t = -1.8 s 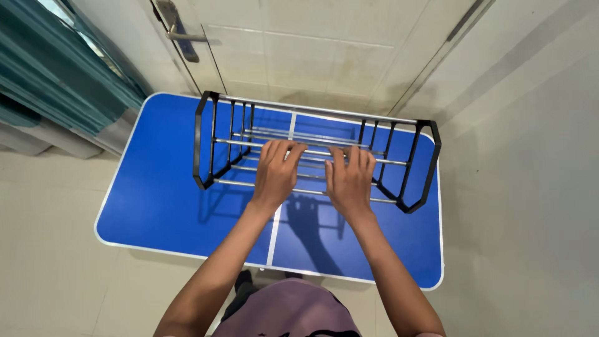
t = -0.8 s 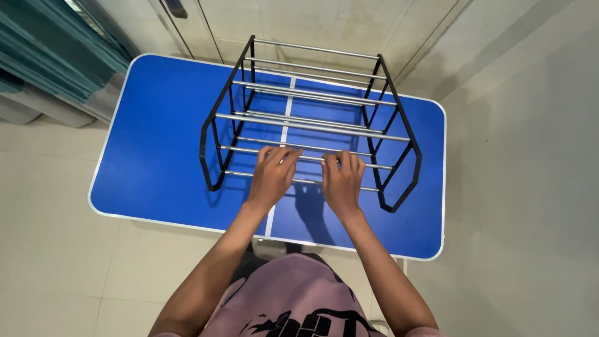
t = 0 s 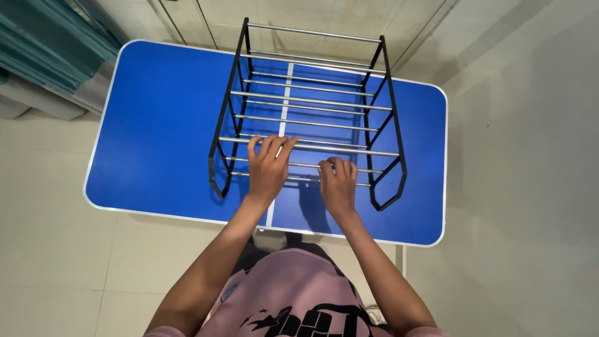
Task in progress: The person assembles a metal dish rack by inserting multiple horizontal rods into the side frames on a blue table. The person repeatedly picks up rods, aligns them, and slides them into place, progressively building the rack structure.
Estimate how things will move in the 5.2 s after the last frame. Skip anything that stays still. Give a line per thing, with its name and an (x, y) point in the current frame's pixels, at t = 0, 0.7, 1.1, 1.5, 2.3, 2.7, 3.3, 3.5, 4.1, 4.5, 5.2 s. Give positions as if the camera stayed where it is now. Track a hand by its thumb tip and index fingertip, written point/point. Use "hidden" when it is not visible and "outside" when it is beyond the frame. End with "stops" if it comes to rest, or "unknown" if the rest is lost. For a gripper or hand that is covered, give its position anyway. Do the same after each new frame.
black-framed metal rack: (307, 112) (307, 114) (305, 117) (305, 120) (300, 116) (293, 119) (287, 116) stops
silver metal rod: (309, 146) (309, 157) (301, 164) (295, 170) (263, 167) (222, 155) (179, 144) (182, 146) (178, 145) stops
silver metal rod: (304, 165) (291, 178) stops
left hand: (286, 151)/(295, 138) (283, 164)/(294, 153) (280, 173)/(290, 163) (281, 178)/(289, 169) (242, 173)/(237, 154) (228, 178)/(221, 157) (216, 176)/(216, 158) stops
right hand: (319, 170)/(321, 163) (327, 170)/(327, 156) (318, 175)/(316, 166) (315, 181)/(313, 173) (286, 178)/(286, 168) (253, 173)/(252, 167) (221, 171)/(222, 167) stops

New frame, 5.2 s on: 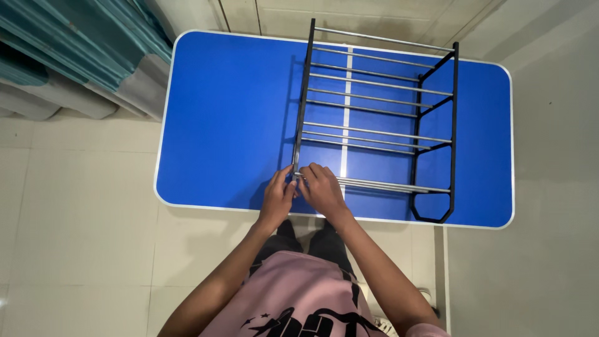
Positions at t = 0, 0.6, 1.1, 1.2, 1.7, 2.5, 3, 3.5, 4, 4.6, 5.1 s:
black-framed metal rack: (373, 120) (376, 123) (371, 123) (371, 123) (356, 119) stops
silver metal rod: (373, 183) (375, 184) (366, 186) (363, 186) (352, 184) (351, 183) (336, 181) (300, 181) (207, 172) (202, 136) (207, 134)
left hand: (295, 182)/(293, 166) (296, 185)/(292, 169) (336, 184)/(335, 165) (355, 188)/(357, 171) (419, 201)/(419, 189) (423, 194)/(415, 192) (410, 190)/(406, 186) (330, 176)/(326, 173) (219, 170)/(216, 166) (204, 156)/(204, 152) (210, 157)/(205, 153)
right hand: (301, 179)/(301, 174) (305, 182)/(304, 170) (358, 187)/(362, 172) (376, 188)/(381, 175) (426, 200)/(434, 185) (424, 201)/(429, 188) (422, 188)/(421, 182) (375, 163)/(373, 151) (267, 132)/(263, 125) (200, 140)/(196, 134) (213, 133)/(207, 123)

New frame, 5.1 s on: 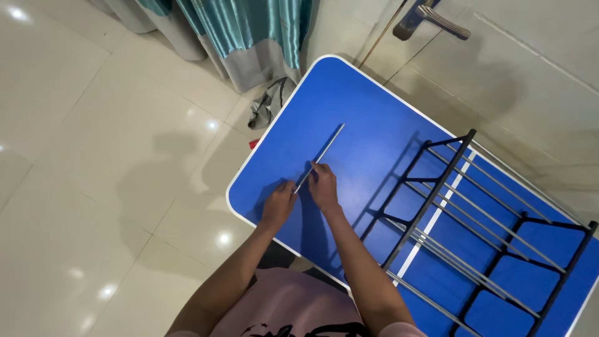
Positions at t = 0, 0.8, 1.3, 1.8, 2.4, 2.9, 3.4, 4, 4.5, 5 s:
black-framed metal rack: (473, 248) (473, 248) (473, 248) (473, 248) (471, 264) (466, 262) (462, 258) (461, 259) (460, 255) (470, 266)
silver metal rod: (307, 174) (304, 182) (310, 188) stops
silver metal rod: (433, 304) (433, 304) (433, 304) (433, 304) (421, 324) (423, 322) (422, 318) (423, 317) (422, 314) (428, 326)
left hand: (295, 195)/(293, 189) (298, 197)/(295, 187) (308, 213)/(305, 200) (346, 265)/(355, 252) (360, 275)/(363, 266) (360, 268)/(361, 263) (358, 264)/(358, 260) (360, 265)/(361, 262) (359, 264)/(364, 256) (373, 285)/(384, 276)
right hand: (310, 174)/(310, 161) (310, 194)/(310, 178) (336, 221)/(339, 202) (402, 292)/(396, 284) (366, 280)/(368, 274) (365, 272)/(365, 267) (362, 268)/(365, 266) (363, 270)/(369, 270) (365, 270)/(369, 265) (385, 291)/(395, 276)

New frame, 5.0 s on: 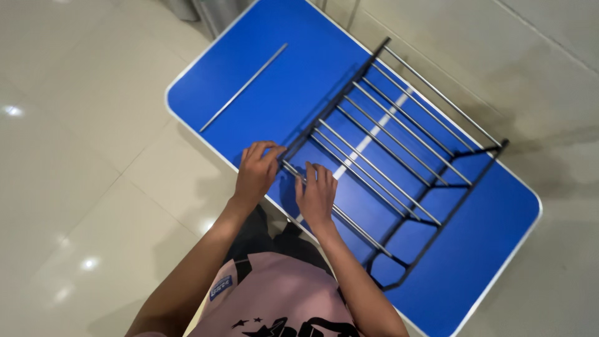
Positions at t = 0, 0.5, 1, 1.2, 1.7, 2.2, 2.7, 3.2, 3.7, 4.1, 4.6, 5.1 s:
black-framed metal rack: (386, 161) (384, 157) (384, 157) (375, 160) (373, 159) (372, 160) (372, 160) (380, 159) stops
silver metal rod: (341, 214) (355, 218) (344, 215) (344, 216) (348, 218) (351, 216) (359, 212) (381, 217) (384, 204) (360, 187) (313, 159) (234, 104)
left hand: (275, 159)/(283, 148) (352, 214)/(364, 206) (393, 261)/(403, 252) (393, 260)/(400, 255) (400, 261)/(402, 257) (400, 265)/(401, 260) (401, 261)/(404, 256) (428, 269)/(436, 264) (416, 239)/(423, 234) (395, 219)/(407, 211) (321, 167)/(329, 154) (238, 116)/(244, 103)
right hand: (297, 178)/(307, 163) (366, 212)/(378, 199) (448, 279)/(451, 266) (410, 273)/(412, 261) (405, 269)/(404, 260) (405, 268)/(405, 263) (413, 271)/(414, 260) (441, 270)/(445, 265) (452, 264)/(453, 261) (419, 239)/(422, 228) (347, 173)/(348, 164) (277, 111)/(273, 93)

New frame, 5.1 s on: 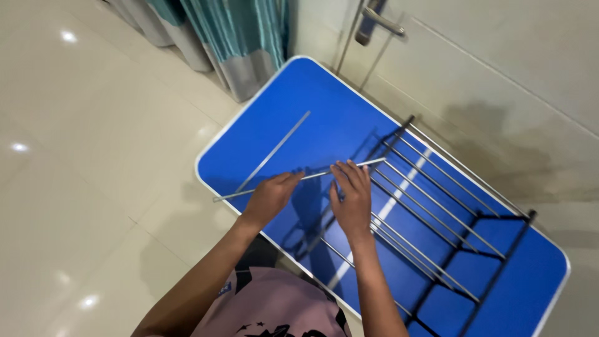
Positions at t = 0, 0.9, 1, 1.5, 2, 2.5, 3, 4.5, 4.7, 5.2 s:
silver metal rod: (299, 179) (275, 149) (275, 149) (273, 151) (273, 152) (270, 147) (275, 148) stops
left hand: (295, 185)/(302, 173) (271, 151)/(270, 147) (271, 152)/(270, 148) (270, 155)/(271, 148) (269, 156)/(273, 147) (267, 156)/(271, 144) (293, 171)/(296, 154) (308, 222)/(312, 216) (313, 222)/(316, 220) (318, 229)/(320, 223)
right hand: (334, 183)/(332, 167) (281, 165)/(285, 153) (281, 166)/(285, 154) (274, 163)/(278, 152) (270, 164)/(278, 150) (274, 167)/(288, 151) (307, 178)/(325, 157) (326, 235)/(328, 221) (325, 231)/(325, 222) (327, 229)/(326, 225)

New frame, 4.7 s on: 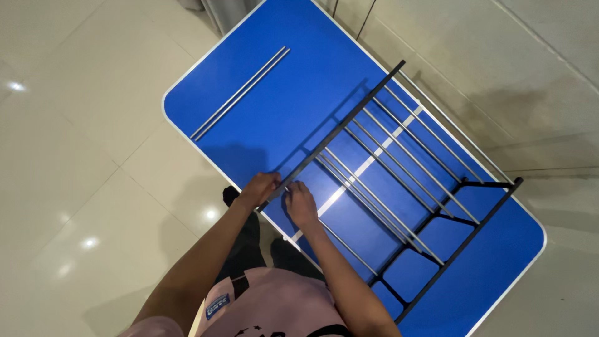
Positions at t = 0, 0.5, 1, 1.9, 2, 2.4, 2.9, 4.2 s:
black-framed metal rack: (388, 189) (392, 190) (394, 191) (392, 192) (392, 191) (393, 189) (402, 187) (391, 187)
left hand: (276, 186)/(279, 183) (280, 193)/(282, 187) (282, 192)/(283, 188) (278, 187)/(277, 182) (279, 185)/(280, 179) (275, 183)/(275, 179) (265, 199)/(267, 192) (382, 286)/(393, 281)
right hand: (287, 195)/(289, 186) (289, 193)/(288, 189) (290, 194)/(291, 190) (284, 196)/(286, 189) (288, 197)/(287, 186) (291, 203)/(293, 188) (300, 220)/(309, 205) outside/(462, 326)

